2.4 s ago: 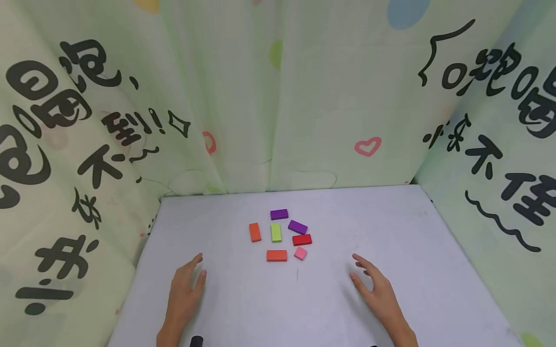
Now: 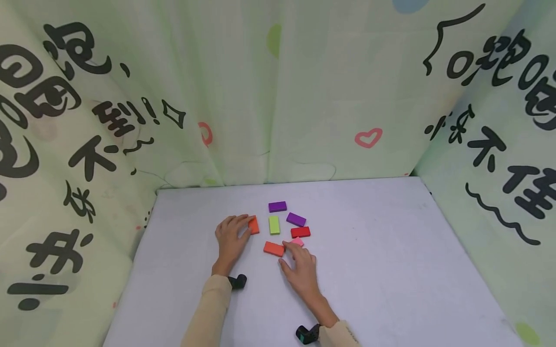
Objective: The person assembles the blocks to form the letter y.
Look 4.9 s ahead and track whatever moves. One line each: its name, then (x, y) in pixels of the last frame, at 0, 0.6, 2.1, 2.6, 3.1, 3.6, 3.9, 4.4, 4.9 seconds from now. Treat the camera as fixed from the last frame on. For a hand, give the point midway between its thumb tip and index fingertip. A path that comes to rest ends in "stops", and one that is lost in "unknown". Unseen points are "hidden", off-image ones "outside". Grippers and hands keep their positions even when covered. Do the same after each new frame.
orange rectangular block: (274, 249) (270, 249) (261, 243) stops
right hand: (288, 249) (281, 252) (272, 245) (270, 244) (269, 242) (268, 241) (268, 241) (275, 237) (279, 230)

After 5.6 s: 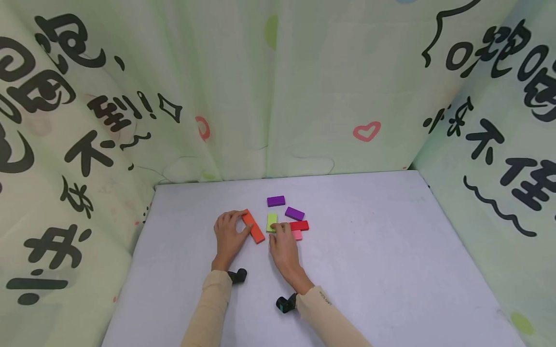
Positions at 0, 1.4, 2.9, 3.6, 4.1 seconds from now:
right hand: (278, 229) (277, 230) (283, 215) (283, 198) (282, 199)

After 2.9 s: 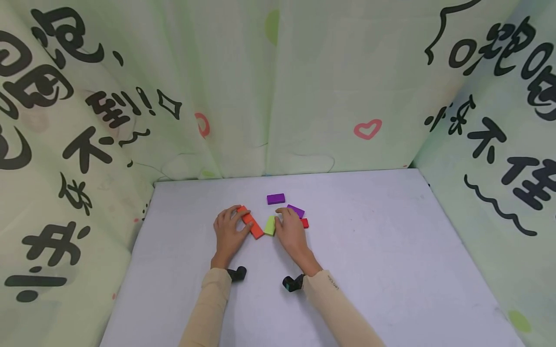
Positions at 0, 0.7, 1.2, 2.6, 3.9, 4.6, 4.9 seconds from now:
purple rectangular block: (275, 199) (274, 199) (273, 199) (276, 209) stops
right hand: (283, 213) (283, 196) (282, 196) (283, 206) (282, 208) (281, 217) (281, 217)

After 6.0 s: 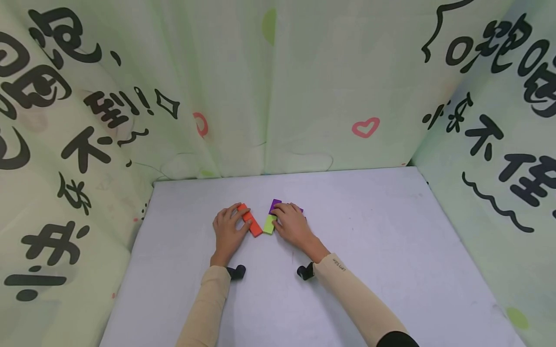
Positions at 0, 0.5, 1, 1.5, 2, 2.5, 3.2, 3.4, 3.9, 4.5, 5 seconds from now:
small pink square block: hidden hidden hidden hidden hidden hidden (295, 231) (295, 231) (294, 232) (283, 239) (275, 243)
right hand: (280, 216) (280, 216) (279, 216) (279, 216) (281, 215) (291, 216) (303, 228) (303, 231) (301, 230) (292, 238) (282, 242)

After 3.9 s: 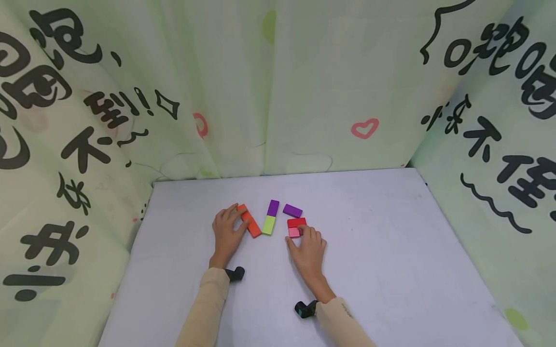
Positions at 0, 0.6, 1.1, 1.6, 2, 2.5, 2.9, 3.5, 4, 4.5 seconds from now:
small pink square block: (294, 232) (283, 240) (274, 244) (269, 244) (265, 243) (263, 241) stops
right hand: (300, 231) (291, 239) (281, 242) (276, 242) (273, 242) stops

